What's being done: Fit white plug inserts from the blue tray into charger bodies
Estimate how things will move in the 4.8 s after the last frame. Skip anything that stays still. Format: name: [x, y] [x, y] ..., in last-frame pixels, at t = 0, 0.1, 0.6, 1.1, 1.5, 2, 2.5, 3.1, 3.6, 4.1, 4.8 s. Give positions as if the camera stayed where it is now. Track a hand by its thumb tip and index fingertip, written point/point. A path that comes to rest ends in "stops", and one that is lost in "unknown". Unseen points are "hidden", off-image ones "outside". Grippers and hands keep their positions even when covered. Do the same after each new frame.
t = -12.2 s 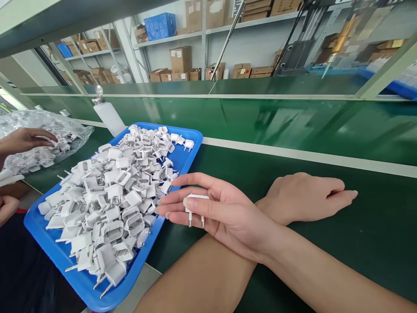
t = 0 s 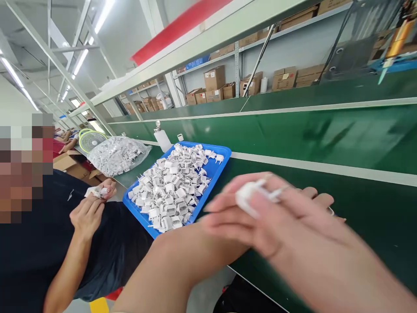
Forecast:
white two-pin plug insert: hidden hidden [157, 208] [145, 193] [188, 163] [209, 155] [302, 180] [381, 201] [397, 197] [388, 210] [352, 219]
white charger body: hidden hidden hidden [329, 214] [333, 219] [333, 217] [327, 216] [319, 215] [333, 230] [343, 230] [334, 232]
right hand: [245, 193]/[227, 207] [134, 228]/[115, 246] [157, 206]/[156, 220] [134, 186]/[140, 206] [211, 162]/[215, 174] [215, 156]/[217, 168] unknown

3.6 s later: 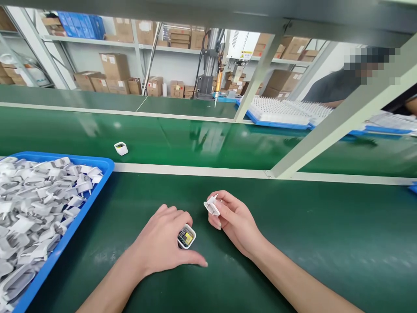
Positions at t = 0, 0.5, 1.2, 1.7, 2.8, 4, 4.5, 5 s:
white two-pin plug insert: [212, 206] [206, 226] [190, 236] [182, 234] [334, 215] hidden hidden hidden
white charger body: [186, 237] [191, 236] [186, 238] [186, 236] [346, 217] hidden hidden hidden
white charger body: [121, 149] [121, 149] [121, 149] [121, 149] [121, 149] [134, 193] [152, 198] [150, 185]
left hand: [204, 266]/[186, 234] [198, 249]/[177, 236] [198, 246]/[177, 236] [200, 248]/[180, 235] [198, 231]/[190, 225] [171, 190]/[160, 175] [181, 195]/[174, 186] [169, 187]/[171, 178]
right hand: [214, 199]/[212, 204] [203, 217]/[203, 216] [192, 232]/[196, 235] [194, 228]/[193, 234] unknown

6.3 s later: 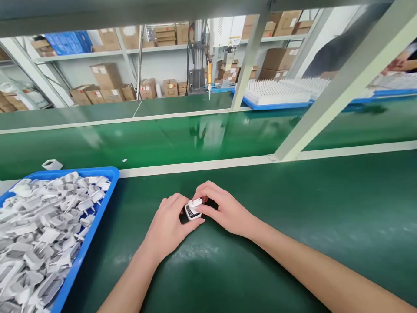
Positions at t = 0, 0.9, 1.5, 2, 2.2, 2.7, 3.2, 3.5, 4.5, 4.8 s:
white charger body: [193, 213] [188, 214] [192, 220] outside outside hidden hidden hidden hidden hidden
white two-pin plug insert: [195, 203] [189, 208] [193, 212] outside outside hidden hidden hidden hidden hidden
white charger body: [52, 164] [52, 164] [52, 164] [52, 164] [52, 164] [52, 164] [156, 150] [178, 161] [199, 186] [206, 194]
white two-pin plug insert: hidden hidden hidden hidden hidden hidden hidden hidden [84, 194] [166, 186]
left hand: [200, 218]/[191, 214] [200, 218]/[189, 214] [201, 219]/[192, 217] [197, 219]/[197, 215] [196, 212]/[197, 208] [182, 198]/[185, 192] [150, 192]/[145, 177] [153, 194]/[140, 179] [194, 212]/[186, 200] [195, 217]/[186, 207]
right hand: [196, 207]/[194, 205] [190, 209]/[193, 209] [197, 211]/[200, 215] [401, 179]/[415, 197] unknown

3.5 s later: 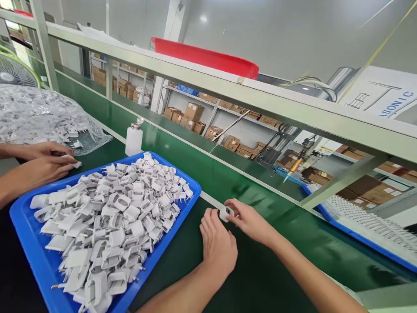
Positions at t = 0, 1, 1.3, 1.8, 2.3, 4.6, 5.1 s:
white charger body: [225, 213] [250, 259] [259, 276] [260, 284] [262, 284] hidden hidden
white two-pin plug insert: hidden [204, 203] [260, 244] [268, 276] [268, 276] hidden hidden
left hand: [224, 234]/[220, 214] [258, 283]/[250, 264] [256, 289]/[248, 271] [252, 289]/[245, 275] [255, 295]/[242, 281] [211, 219]/[209, 222] unknown
right hand: [227, 215]/[223, 207] [199, 206]/[193, 202] [258, 245]/[255, 241] [271, 274]/[263, 275] [269, 281]/[266, 275] [240, 244]/[237, 239] [172, 215]/[171, 216]

